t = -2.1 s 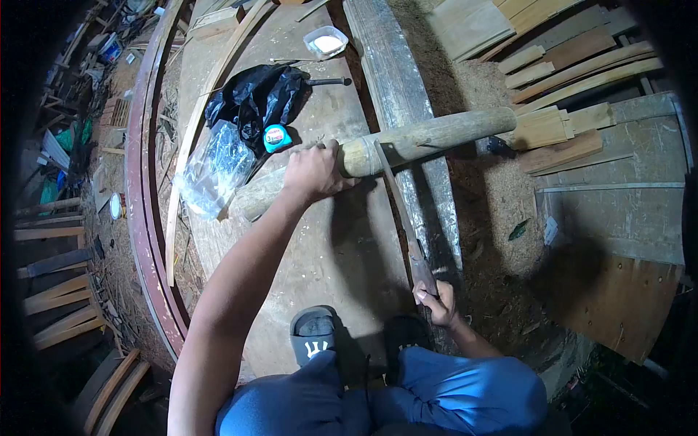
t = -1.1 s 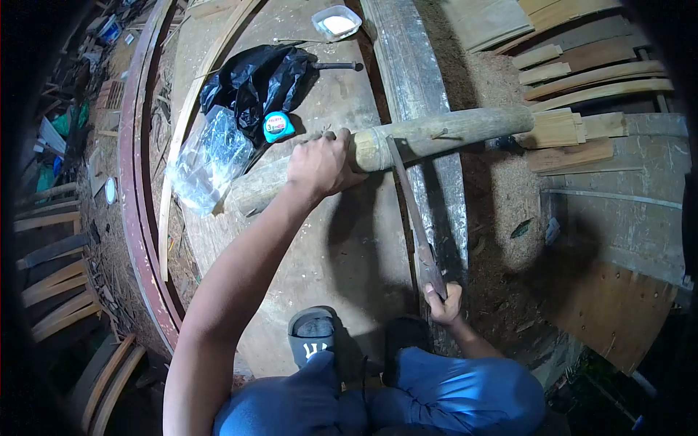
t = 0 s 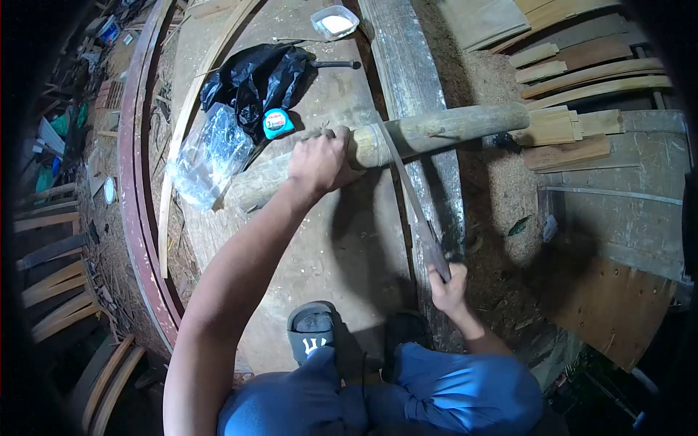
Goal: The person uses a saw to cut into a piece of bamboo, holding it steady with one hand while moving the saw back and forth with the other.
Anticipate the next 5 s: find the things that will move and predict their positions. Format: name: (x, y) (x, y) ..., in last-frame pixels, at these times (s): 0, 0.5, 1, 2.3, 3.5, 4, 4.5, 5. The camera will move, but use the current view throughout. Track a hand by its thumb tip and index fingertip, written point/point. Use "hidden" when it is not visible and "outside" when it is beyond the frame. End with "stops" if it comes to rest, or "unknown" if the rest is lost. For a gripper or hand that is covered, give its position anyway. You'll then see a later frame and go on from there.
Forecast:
bamboo pole: (380, 145) (377, 145) (377, 139) (379, 137) (378, 141) (380, 140) (379, 137) (378, 129)
hand saw: (414, 202) (406, 200) (408, 199) (376, 110) (387, 125) (402, 143) (391, 136) (389, 129)
left hand: (361, 170)/(340, 135) (363, 170)/(340, 136) (362, 163)/(337, 132) (365, 165)/(341, 128) (361, 168)/(340, 131) (365, 164)/(341, 130) (365, 164)/(342, 124) (364, 152)/(338, 119)
right hand: (429, 264)/(437, 281) (413, 265)/(417, 277) (419, 265)/(419, 273) (396, 175)/(408, 196) (409, 183)/(417, 208) (435, 204)/(427, 236) (424, 190)/(416, 225) (419, 183)/(415, 221)

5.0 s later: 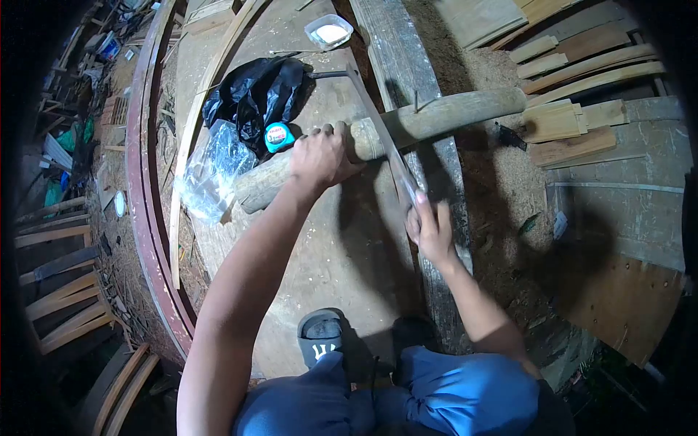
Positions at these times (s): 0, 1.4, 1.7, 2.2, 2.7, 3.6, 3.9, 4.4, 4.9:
bamboo pole: (376, 137) (379, 137) (387, 170) (383, 170) (378, 170) (364, 150) (359, 134) (363, 133) (365, 132)
hand saw: (386, 138) (382, 130) (389, 166) (388, 176) (387, 172) (380, 179) (374, 162) (384, 176) (391, 176)
left hand: (365, 161)/(336, 130) (364, 165)/(342, 125) (364, 191)/(351, 149) (362, 194)/(344, 151) (359, 192)/(343, 154) (346, 173)/(327, 137) (345, 159)/(324, 119) stops
right hand: (418, 191)/(417, 228) (408, 172)/(409, 206) (413, 218)/(413, 254) (402, 218)/(400, 254) (406, 239)/(400, 260) (401, 242)/(400, 272) (395, 229)/(395, 255) (410, 238)/(416, 265) (415, 229)/(424, 257)

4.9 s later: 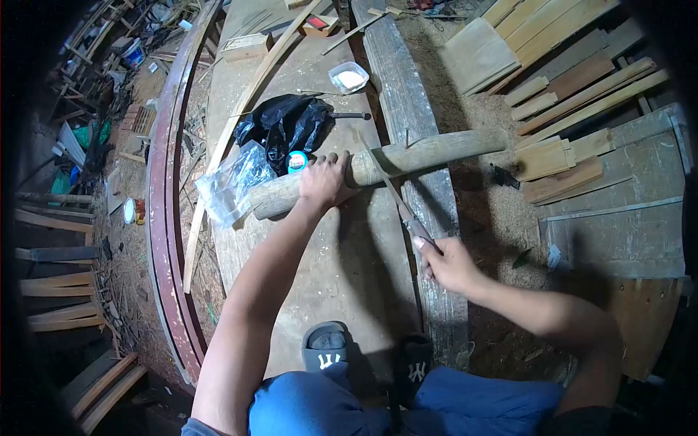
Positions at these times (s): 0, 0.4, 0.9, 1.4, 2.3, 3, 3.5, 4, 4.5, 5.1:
hand saw: (397, 197) (389, 191) (387, 185) (389, 191) (384, 180) (403, 180) (404, 199) (399, 200) (384, 169) (394, 193)
right hand: (415, 240)/(423, 264) (409, 239)/(410, 259) (403, 233)/(408, 258) (414, 241)/(417, 265) (398, 219)/(404, 244) (430, 229)/(436, 259) (427, 242)/(429, 268) (427, 243)/(425, 269) (406, 200)/(412, 232) (420, 240)/(422, 265)

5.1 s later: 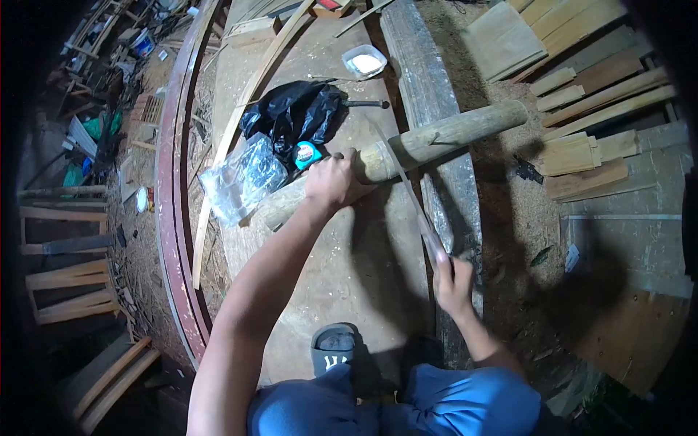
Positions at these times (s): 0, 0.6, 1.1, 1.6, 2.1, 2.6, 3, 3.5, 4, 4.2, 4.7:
bamboo pole: (389, 157) (391, 158) (390, 157) (388, 159) (389, 158) (391, 156) (390, 157) (385, 173) (379, 171) (380, 166) (380, 163)
hand saw: (412, 195) (414, 193) (417, 197) (421, 210) (417, 209) (395, 150) (418, 185) (429, 210) (422, 225) (426, 226) (429, 226)
left hand: (372, 183)/(349, 158) (375, 183)/(351, 156) (374, 183)/(352, 154) (373, 183)/(351, 155) (374, 184)/(351, 154) (374, 184)/(351, 148) (372, 185)/(356, 145) (351, 210)/(343, 165) (348, 198)/(336, 152) (347, 200)/(335, 156) (361, 189)/(347, 149)
right hand: (438, 250)/(438, 275) (444, 246)/(444, 274) (445, 250)/(447, 276) (448, 264)/(446, 289) (439, 263)/(441, 287) (428, 193)/(430, 222) (446, 237)/(444, 262) (454, 264)/(449, 288) (450, 280)/(446, 303) (452, 280)/(448, 304) (456, 282)/(451, 305)

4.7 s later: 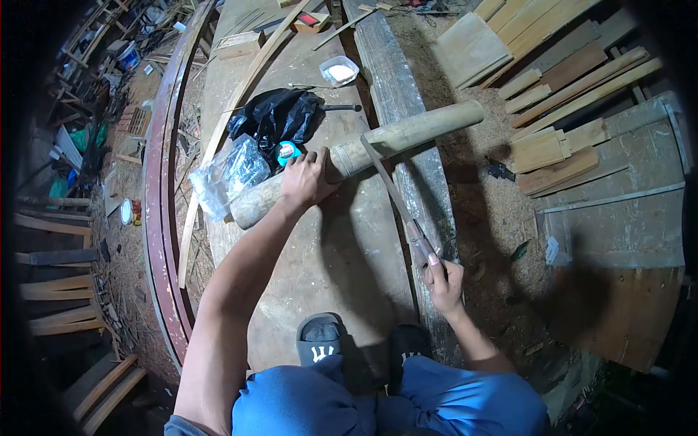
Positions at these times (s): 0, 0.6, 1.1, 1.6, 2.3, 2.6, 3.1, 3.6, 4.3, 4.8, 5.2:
bamboo pole: (354, 156) (371, 165) (368, 160) (369, 159) (363, 150) (363, 151) (367, 152) (376, 159) (372, 161) stops
hand saw: (401, 206) (397, 201) (392, 205) (384, 189) (376, 176) (377, 172) (387, 181) (399, 205) (386, 196) (374, 163) (385, 191)
left hand: (338, 180)/(324, 145) (358, 187)/(340, 151) (350, 181)/(333, 157) (354, 182)/(338, 145) (349, 172)/(330, 146) (350, 175)/(330, 146) (347, 177)/(331, 143) (362, 174)/(336, 155) (341, 150)/(327, 166) (345, 155)/(331, 167) (345, 156)/(333, 169)
right hand: (431, 255)/(430, 280) (424, 250)/(423, 275) (419, 250)/(418, 275) (409, 233)/(404, 259) (397, 223)/(400, 252) (399, 214)/(404, 247) (407, 222)/(413, 244) (416, 248)/(421, 267) (412, 247)/(412, 270) (397, 192)/(399, 221) (413, 232)/(415, 260)

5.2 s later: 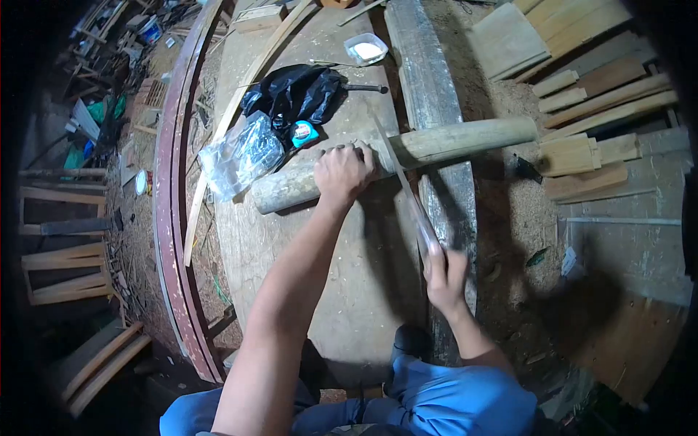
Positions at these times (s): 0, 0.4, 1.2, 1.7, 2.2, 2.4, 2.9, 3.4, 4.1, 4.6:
hand saw: (406, 186) (409, 195) (396, 161) (391, 151) (405, 186) (404, 179) (412, 197) (411, 195) (405, 179) (407, 189)
left hand: (365, 142)/(351, 155) (363, 144)/(352, 155) (362, 144)/(353, 153) (368, 141)/(351, 150) (367, 138)/(352, 155) (369, 141)/(354, 154) (367, 143)/(354, 155) (366, 142)/(353, 149) (381, 178)/(355, 145) (375, 172)/(350, 143)
right hand: (432, 237)/(430, 266) (430, 246)/(427, 273) (416, 205)/(414, 232) (416, 197)/(413, 225) (427, 238)/(425, 268) (429, 223)/(428, 254) (439, 250)/(435, 279) (433, 246)/(433, 271) (429, 226)/(426, 255) (431, 240)/(430, 267)

